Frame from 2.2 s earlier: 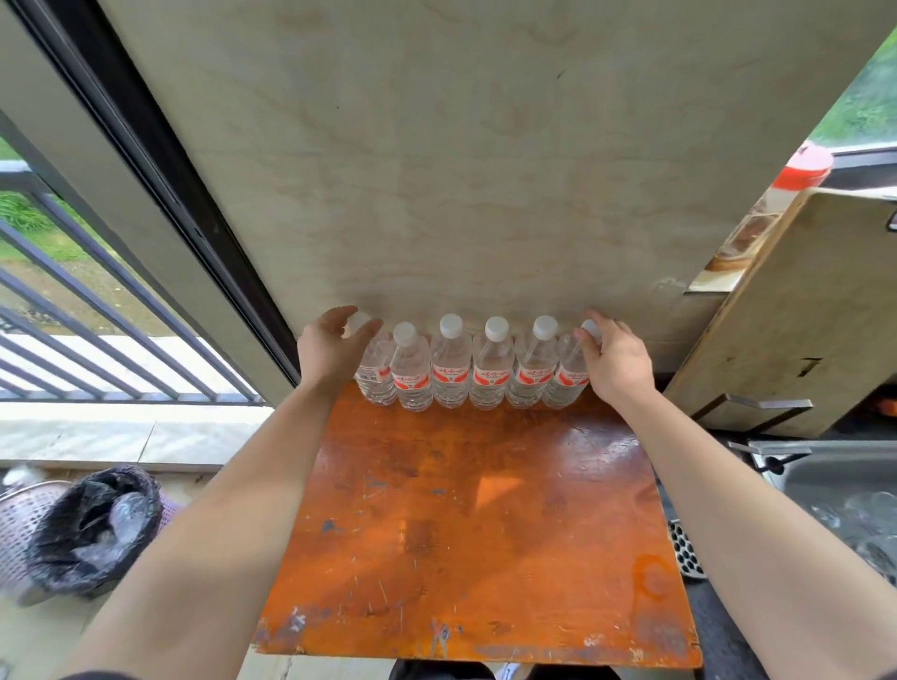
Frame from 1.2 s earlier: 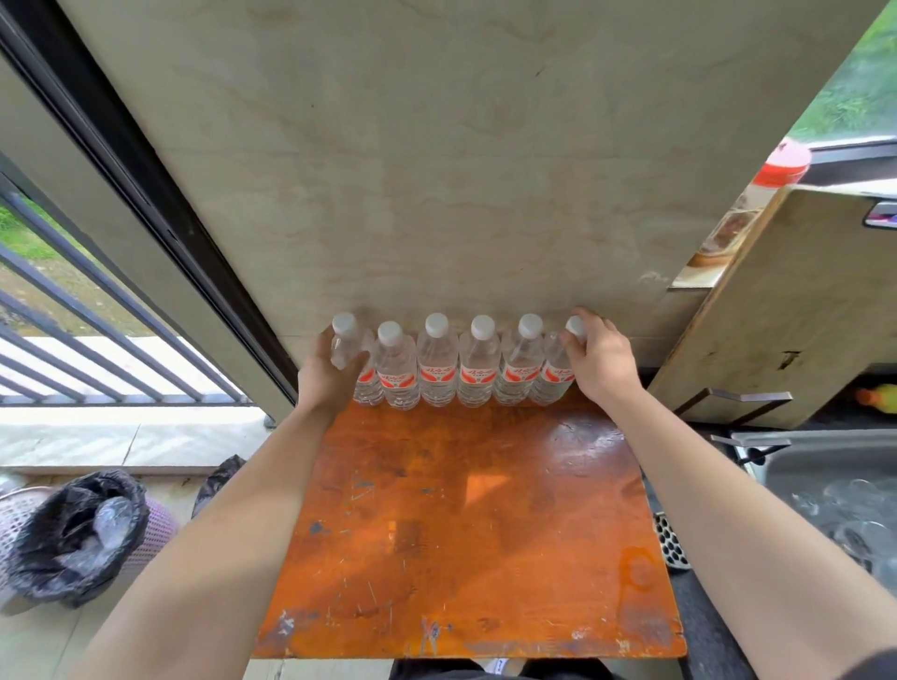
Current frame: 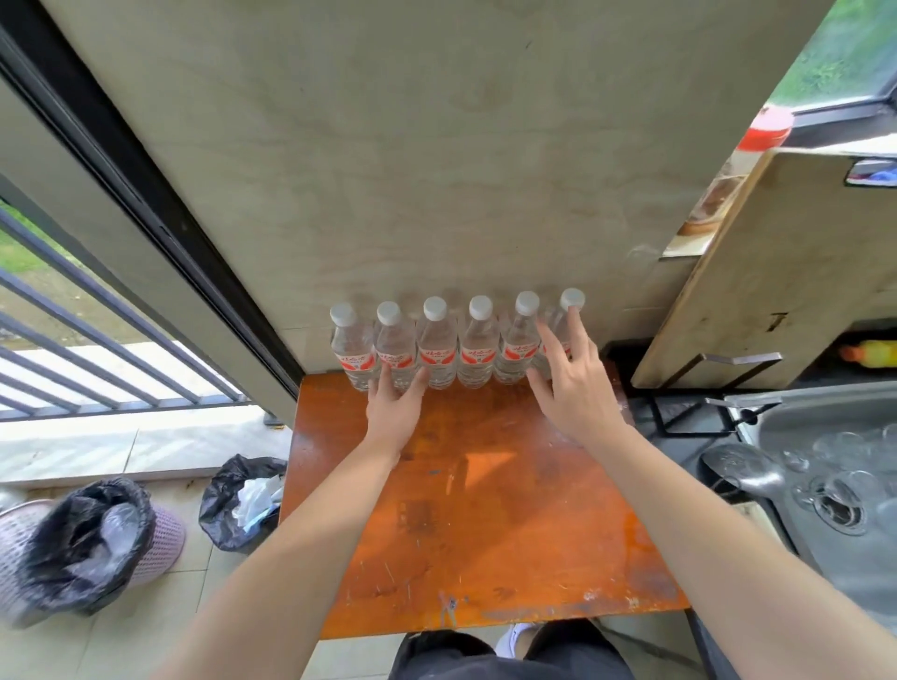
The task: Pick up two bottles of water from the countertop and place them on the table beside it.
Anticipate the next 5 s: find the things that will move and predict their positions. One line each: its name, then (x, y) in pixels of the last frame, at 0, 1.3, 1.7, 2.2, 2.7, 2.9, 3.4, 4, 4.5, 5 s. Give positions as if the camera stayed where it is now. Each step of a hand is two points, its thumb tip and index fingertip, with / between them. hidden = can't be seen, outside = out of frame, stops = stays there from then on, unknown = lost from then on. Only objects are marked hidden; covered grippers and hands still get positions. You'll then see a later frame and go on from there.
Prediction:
left hand: (428, 361)/(389, 350) outside unknown

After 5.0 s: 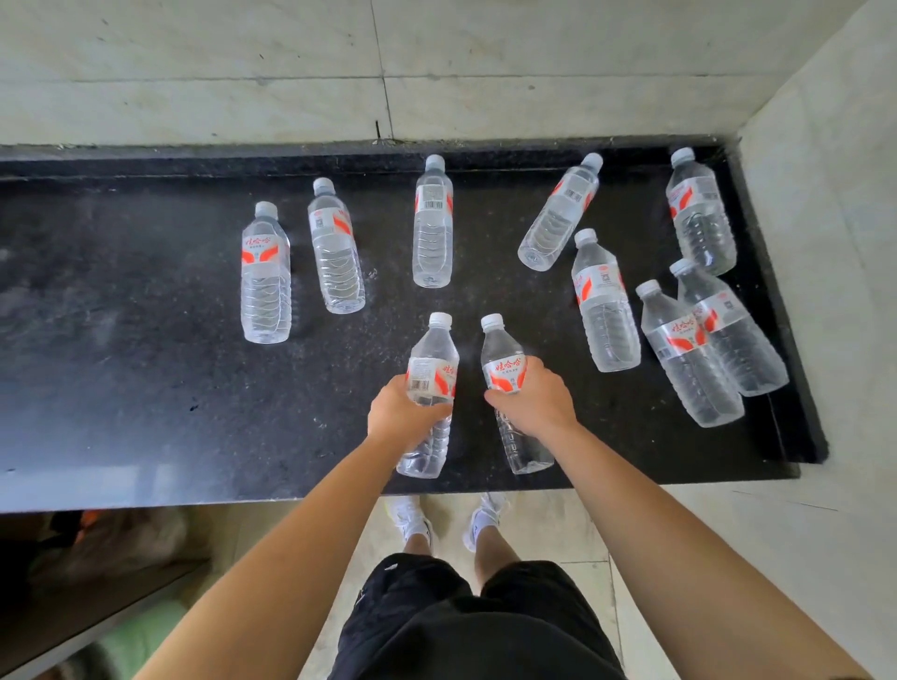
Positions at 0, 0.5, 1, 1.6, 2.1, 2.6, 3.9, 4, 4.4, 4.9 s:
clear water bottle with red label: (429, 395) (285, 308) outside hidden hidden hidden hidden hidden hidden hidden
clear water bottle with red label: (513, 393) (438, 287) (177, 483) hidden hidden hidden hidden hidden hidden hidden
left hand: (452, 401)/(425, 385) (306, 285)/(307, 284) outside unknown
right hand: (485, 390)/(517, 366) (410, 306)/(442, 248) (134, 556)/(130, 466) unknown

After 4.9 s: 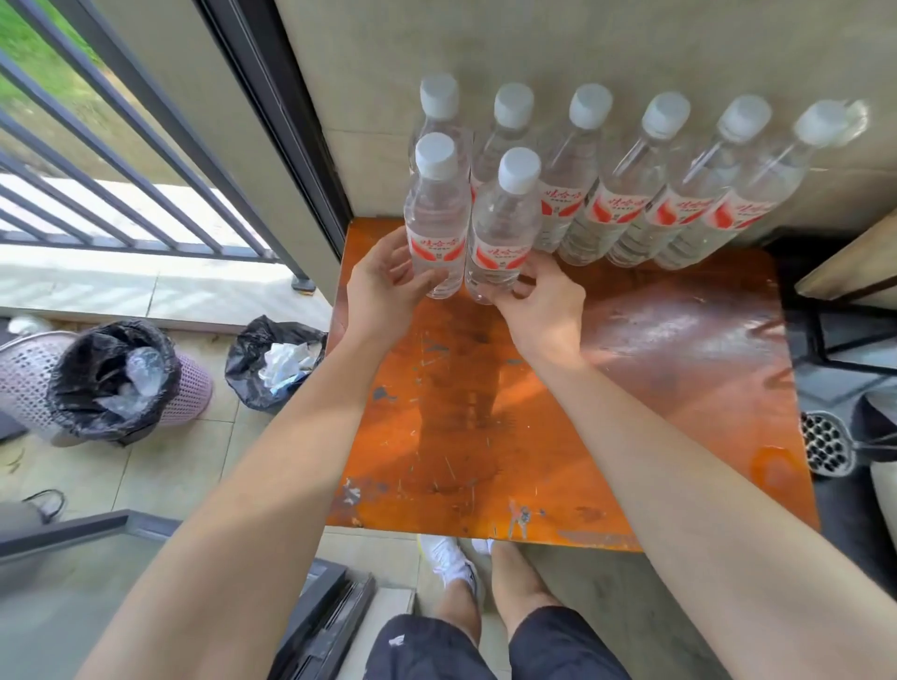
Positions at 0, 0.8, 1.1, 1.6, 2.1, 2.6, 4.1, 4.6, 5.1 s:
left hand: (445, 275)/(418, 232) (498, 360)/(453, 303) outside/(874, 314) unknown
right hand: (478, 285)/(505, 255) (622, 392)/(674, 329) outside unknown

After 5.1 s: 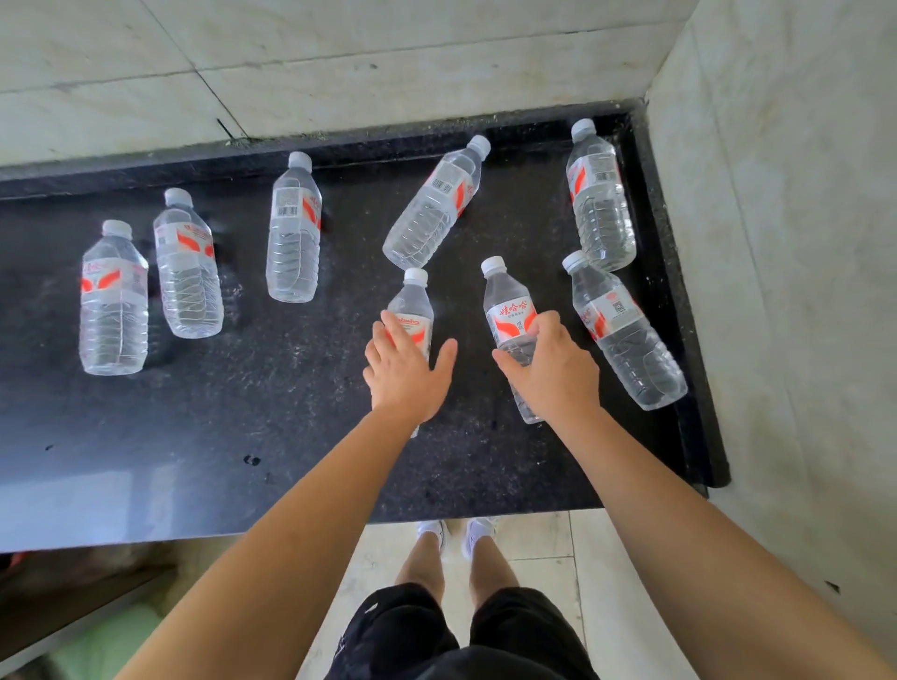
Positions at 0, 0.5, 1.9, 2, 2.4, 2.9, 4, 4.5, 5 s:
clear water bottle with red label: (411, 339) (388, 352) hidden hidden hidden hidden outside outside outside
clear water bottle with red label: (516, 336) (526, 383) hidden hidden hidden hidden outside outside outside
left hand: (443, 339)/(385, 312) (412, 359)/(353, 316) unknown
right hand: (495, 349)/(536, 321) (501, 394)/(540, 369) unknown

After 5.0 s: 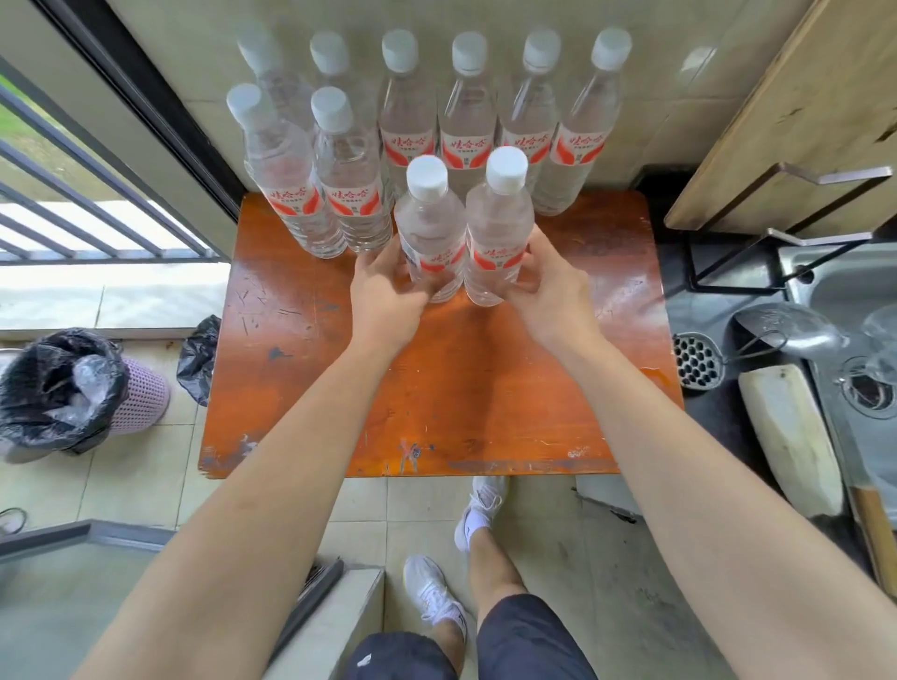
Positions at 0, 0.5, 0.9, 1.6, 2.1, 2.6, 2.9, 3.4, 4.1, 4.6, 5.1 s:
clear water bottle with red label: (430, 233) (412, 196) (409, 186) (407, 175) stops
clear water bottle with red label: (498, 231) (475, 201) (472, 192) (469, 174) (461, 179) stops
left hand: (449, 273)/(426, 241) (427, 234)/(403, 233) (416, 232)/(391, 235) (415, 223)/(406, 238) (451, 325)/(433, 290) unknown
right hand: (488, 279)/(512, 215) (477, 260)/(481, 224) (468, 252)/(484, 220) (463, 234)/(488, 228) (561, 341)/(581, 306) unknown

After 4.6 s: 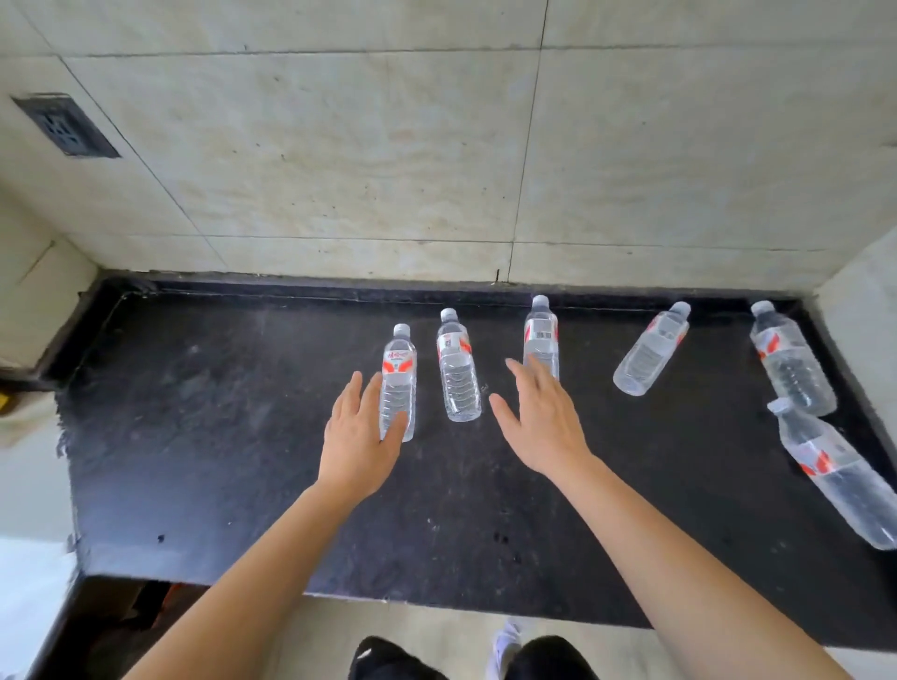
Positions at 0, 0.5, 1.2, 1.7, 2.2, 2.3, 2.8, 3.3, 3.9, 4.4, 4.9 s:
clear water bottle with red label: (398, 383) (401, 379) (379, 380) (368, 434) (336, 369) (316, 353) (115, 556) hidden hidden hidden hidden
clear water bottle with red label: (457, 367) (457, 363) (432, 375) (463, 436) (451, 381) (440, 356) (291, 407) hidden hidden hidden hidden
left hand: (399, 409)/(373, 371) (418, 385)/(408, 352) (395, 387)/(379, 354) (385, 436)/(351, 392) (346, 352)/(313, 330) (328, 336)/(288, 311) (128, 546)/outside unknown
right hand: (494, 393)/(512, 358) (454, 367)/(471, 345) (420, 398)/(436, 365) (435, 435)/(469, 413) (423, 380)/(457, 356) (410, 359)/(447, 325) (250, 457)/(283, 355) unknown

